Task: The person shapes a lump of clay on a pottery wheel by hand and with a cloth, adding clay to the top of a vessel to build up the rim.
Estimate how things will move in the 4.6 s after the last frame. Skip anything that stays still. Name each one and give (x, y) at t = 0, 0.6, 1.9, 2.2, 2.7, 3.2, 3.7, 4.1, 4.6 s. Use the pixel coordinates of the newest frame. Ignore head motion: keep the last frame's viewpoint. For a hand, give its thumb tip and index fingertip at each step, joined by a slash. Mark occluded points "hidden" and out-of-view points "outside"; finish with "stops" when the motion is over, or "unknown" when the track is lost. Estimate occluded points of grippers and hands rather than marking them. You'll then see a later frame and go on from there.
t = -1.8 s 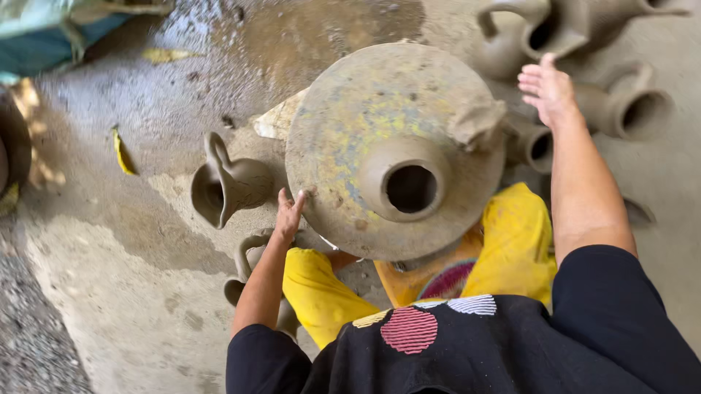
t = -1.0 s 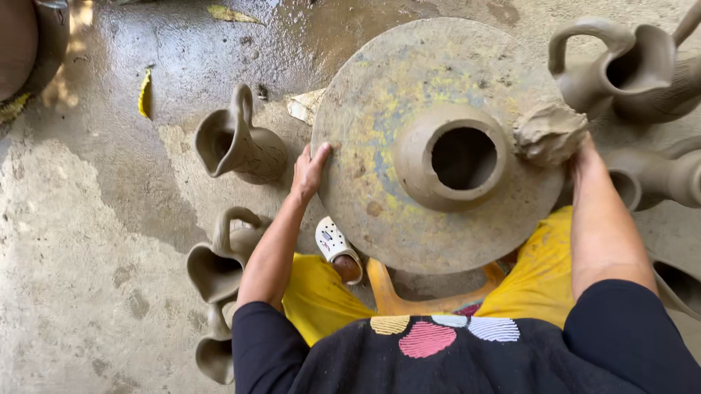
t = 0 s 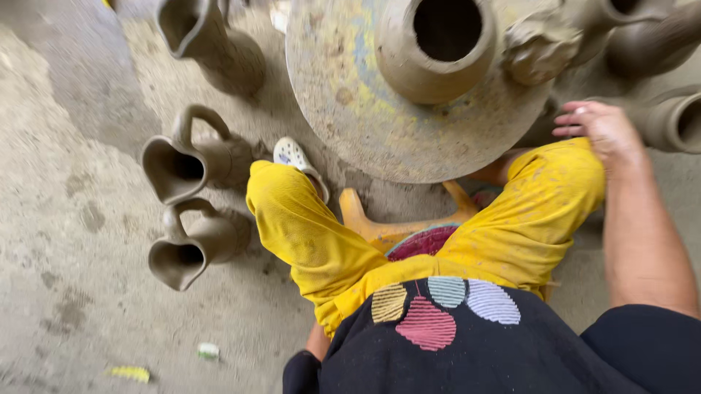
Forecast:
handleless clay vessel: (438, 42) (438, 42) outside (452, 42) (441, 43) (436, 51) stops
lump of clay: (540, 48) (540, 48) (540, 48) (540, 48) (540, 48) (540, 48) (540, 48) (540, 48) (521, 65)
left hand: (336, 250)/(340, 251) (317, 222)/(320, 220) unknown
right hand: (575, 113)/(565, 107) (602, 104)/(592, 101) outside (527, 14)/outside (507, 13)/outside (504, 25)/(486, 7) (501, 31)/(485, 13) (494, 23)/(480, 6) (507, 65)/outside

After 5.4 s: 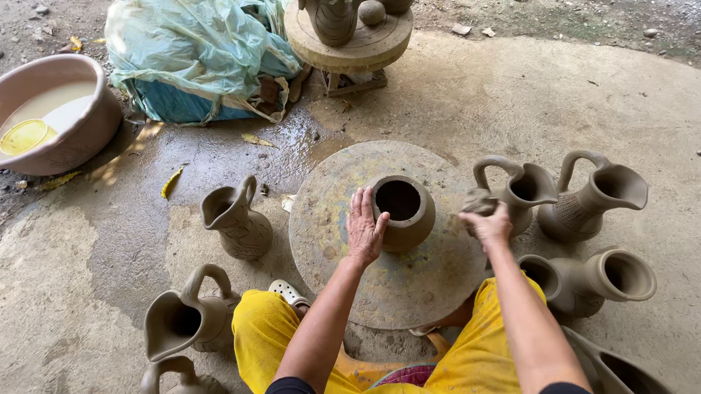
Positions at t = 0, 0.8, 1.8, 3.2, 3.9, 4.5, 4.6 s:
handleless clay vessel: (400, 211) (413, 237) stops
lump of clay: (480, 210) (405, 284) (403, 281) (410, 266) (412, 256) (416, 274) (437, 280)
left hand: (388, 212)/(366, 187) (414, 261)/(400, 241) (399, 261)/(382, 221) (425, 265)/(410, 234) (422, 263)/(413, 235) (431, 288)/(419, 256) (441, 301)/(428, 266)
right hand: (460, 221)/(488, 198) (420, 319)/(435, 239) (402, 322)/(418, 237) (419, 325)/(422, 240) (412, 313)/(421, 238) (449, 301)/(459, 221) (476, 281)/(468, 193)

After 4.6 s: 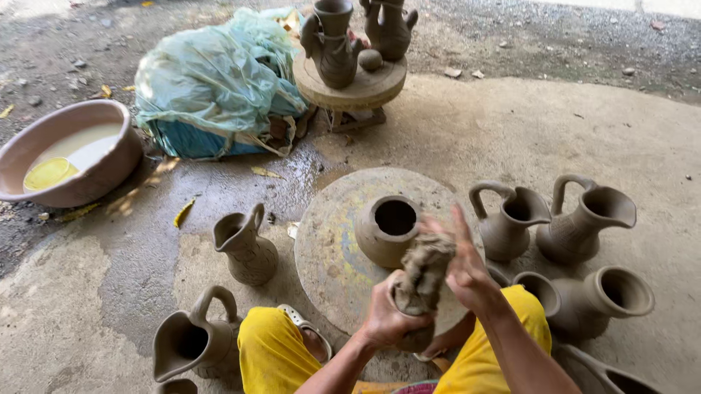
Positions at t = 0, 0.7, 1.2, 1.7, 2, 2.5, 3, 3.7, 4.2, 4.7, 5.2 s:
lump of clay: (422, 281) (431, 279) (436, 263) (442, 246) (441, 241) (446, 232) (426, 262) (412, 285) (419, 290) (429, 281) (411, 291)
left hand: (430, 309)/(418, 278) (441, 318)/(432, 283) (444, 322)/(425, 275) (439, 315)/(399, 234) (428, 297)/(406, 235) (425, 282)/(389, 238) (413, 349)/(414, 270) (403, 322)/(373, 227) (411, 351)/(420, 251) (436, 346)/(432, 284) (425, 339)/(406, 238)
right hand: (457, 282)/(450, 208) (469, 265)/(437, 189) (431, 251)/(432, 224) (419, 255)/(426, 227) (413, 247)/(435, 217) (420, 235)/(438, 209) (429, 267)/(411, 212) (388, 271)/(394, 247) (412, 293)/(401, 256) (440, 277)/(423, 224) (389, 300)/(384, 263)

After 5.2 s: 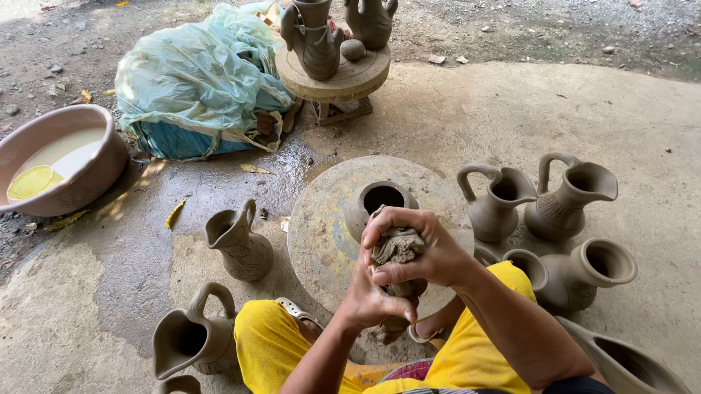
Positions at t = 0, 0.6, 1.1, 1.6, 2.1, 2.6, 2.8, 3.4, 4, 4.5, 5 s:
lump of clay: (399, 274) (423, 265) (445, 239) (498, 209) (455, 217) (451, 217) (446, 217) (450, 213) (448, 200) (450, 191) (451, 192)
left hand: (415, 320)/(393, 222) (406, 331)/(413, 233) (425, 331)/(420, 238) (423, 280)/(413, 231) (386, 244)/(392, 210) (379, 227)/(378, 216) (373, 229)/(372, 221) (382, 251)/(398, 199) (392, 251)/(399, 193) (399, 247)/(401, 186) (408, 245)/(396, 184)
right hand: (377, 284)/(370, 247) (408, 248)/(404, 212) (442, 208)/(449, 178) (534, 167)/(548, 165) (509, 185)/(512, 183) (506, 192)/(509, 189) (506, 192)/(508, 191) (492, 180)/(498, 175) (480, 162)/(486, 157) (475, 154)/(483, 150) (473, 154)/(482, 150)

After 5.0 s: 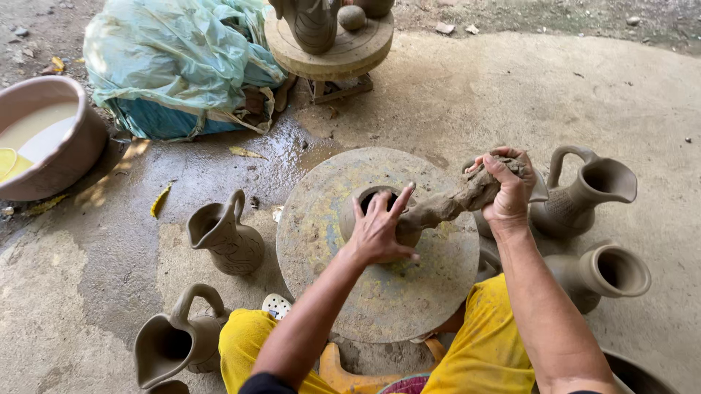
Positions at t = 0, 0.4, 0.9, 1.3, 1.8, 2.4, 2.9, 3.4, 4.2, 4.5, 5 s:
lump of clay: (460, 198) (449, 206) (453, 215) (452, 213) (442, 209) (440, 202) (437, 199) (428, 201) (424, 198) (421, 200) (415, 204)
left hand: (409, 251)/(397, 185) (329, 256)/(307, 251) (386, 255)/(401, 183) (384, 262)/(407, 189) (384, 263)/(407, 190) (385, 262)/(405, 185) (384, 259)/(405, 185) (385, 259)/(406, 184) (391, 247)/(403, 180) (394, 254)/(407, 177) (402, 252)/(396, 169)
right hand: (488, 158)/(498, 153) (485, 164)/(496, 161) (475, 183)/(486, 179) (468, 180)/(477, 175) (455, 175)/(463, 170) (451, 171)/(457, 167) (444, 173)/(451, 168) (439, 174)/(445, 169) (438, 173)/(443, 170) (434, 175)/(437, 174) (430, 177)/(427, 178)

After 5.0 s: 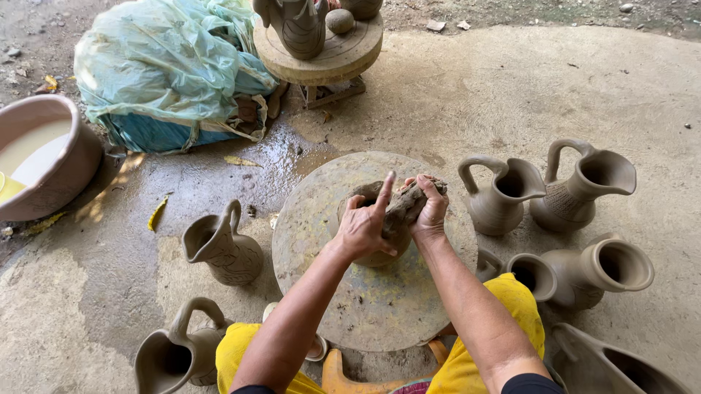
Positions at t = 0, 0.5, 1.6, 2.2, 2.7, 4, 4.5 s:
lump of clay: (407, 206) (404, 207) (407, 204) (406, 206) (403, 213) (596, 291) (453, 270)
left hand: (396, 255)/(386, 171) (393, 256)/(391, 174) (396, 246)/(398, 172) (404, 241)/(393, 166) (398, 238)/(390, 170) (396, 245)/(396, 185) (409, 233)/(406, 177)
right hand: (421, 178)/(418, 179) (415, 184)/(415, 182) (405, 214)/(416, 193) (408, 215)/(417, 196) (417, 204)/(402, 186) (605, 303)/(602, 281) (472, 273)/(470, 249)

